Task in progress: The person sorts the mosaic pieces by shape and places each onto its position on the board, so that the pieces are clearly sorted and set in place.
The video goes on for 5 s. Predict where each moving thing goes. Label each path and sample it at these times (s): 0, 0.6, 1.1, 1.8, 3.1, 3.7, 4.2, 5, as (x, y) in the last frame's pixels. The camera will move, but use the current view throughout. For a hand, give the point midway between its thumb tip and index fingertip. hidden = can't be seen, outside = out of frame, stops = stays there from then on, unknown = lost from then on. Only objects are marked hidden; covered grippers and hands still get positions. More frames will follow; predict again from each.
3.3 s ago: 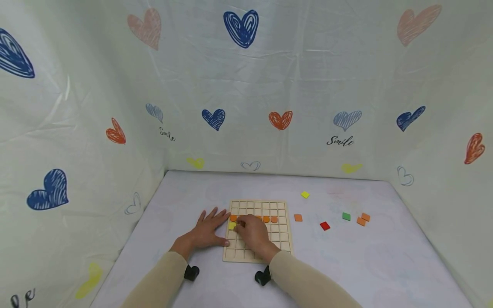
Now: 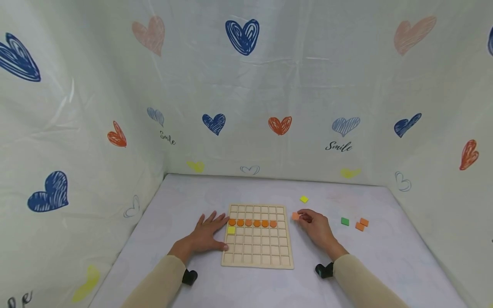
orange square tile: (295, 216) (290, 215) (278, 215) (266, 215) (245, 223) (240, 229) stops
right hand: (297, 219) (291, 218) (278, 217) (266, 217) (244, 226) (239, 231) (238, 231) (255, 221)

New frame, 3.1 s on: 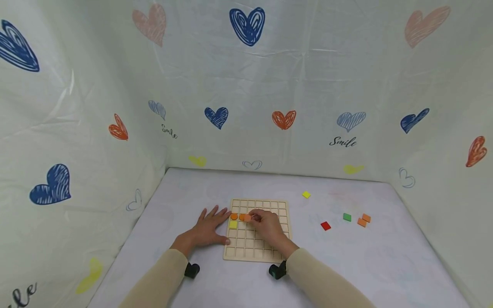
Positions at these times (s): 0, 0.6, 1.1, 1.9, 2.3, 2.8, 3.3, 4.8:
right hand: (247, 221) (241, 226) (240, 226) (257, 217) (284, 211) (320, 219) (324, 228) (326, 224)

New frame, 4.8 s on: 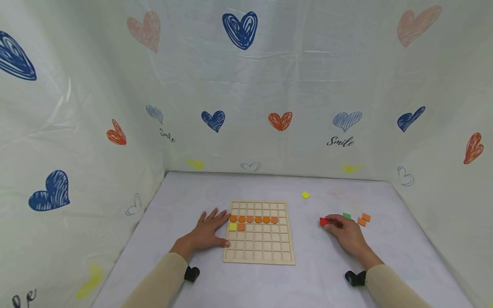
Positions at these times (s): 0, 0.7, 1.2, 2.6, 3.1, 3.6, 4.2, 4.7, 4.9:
red square tile: (324, 222) (317, 218) (309, 215) (268, 215) (258, 218) (252, 222) (251, 226) stops
right hand: (325, 225) (319, 221) (310, 217) (268, 218) (257, 221) (251, 225) (249, 229) stops

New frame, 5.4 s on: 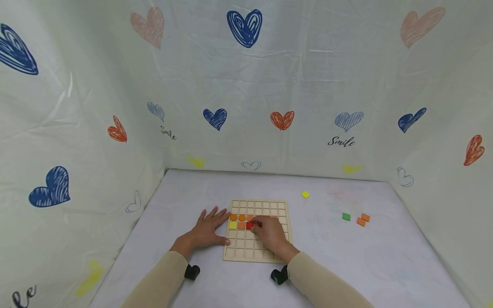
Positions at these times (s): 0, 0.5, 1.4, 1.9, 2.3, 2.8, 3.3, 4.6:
yellow square tile: (305, 194) (305, 194) (305, 194) (305, 194) (305, 194) (304, 195) (296, 205) (297, 202)
right hand: (248, 228) (249, 227) (266, 209) (292, 194) (302, 192) (304, 197) (295, 207) (299, 205)

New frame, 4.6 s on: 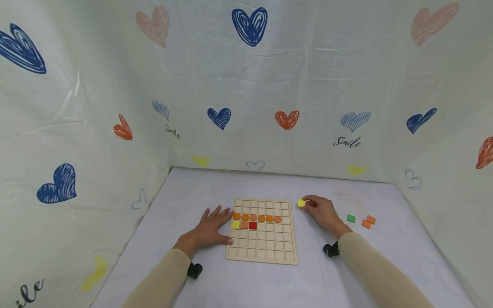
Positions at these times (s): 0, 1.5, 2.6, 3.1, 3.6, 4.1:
yellow square tile: (301, 203) (288, 206) (269, 217) (264, 221) stops
right hand: (303, 205) (289, 209) (268, 221) (263, 225) stops

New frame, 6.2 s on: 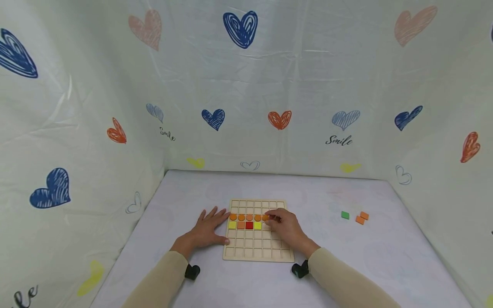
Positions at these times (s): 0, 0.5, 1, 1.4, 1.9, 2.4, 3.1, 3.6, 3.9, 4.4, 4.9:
green square tile: (345, 215) (345, 215) (345, 215) (346, 215) (346, 214) (346, 214) (326, 210) (310, 208) (301, 209) (286, 211) (275, 215)
right hand: (264, 221) (288, 211) (317, 206) (335, 207) (349, 215) (348, 216) (327, 214) (311, 211) (302, 211) (287, 213) (274, 218)

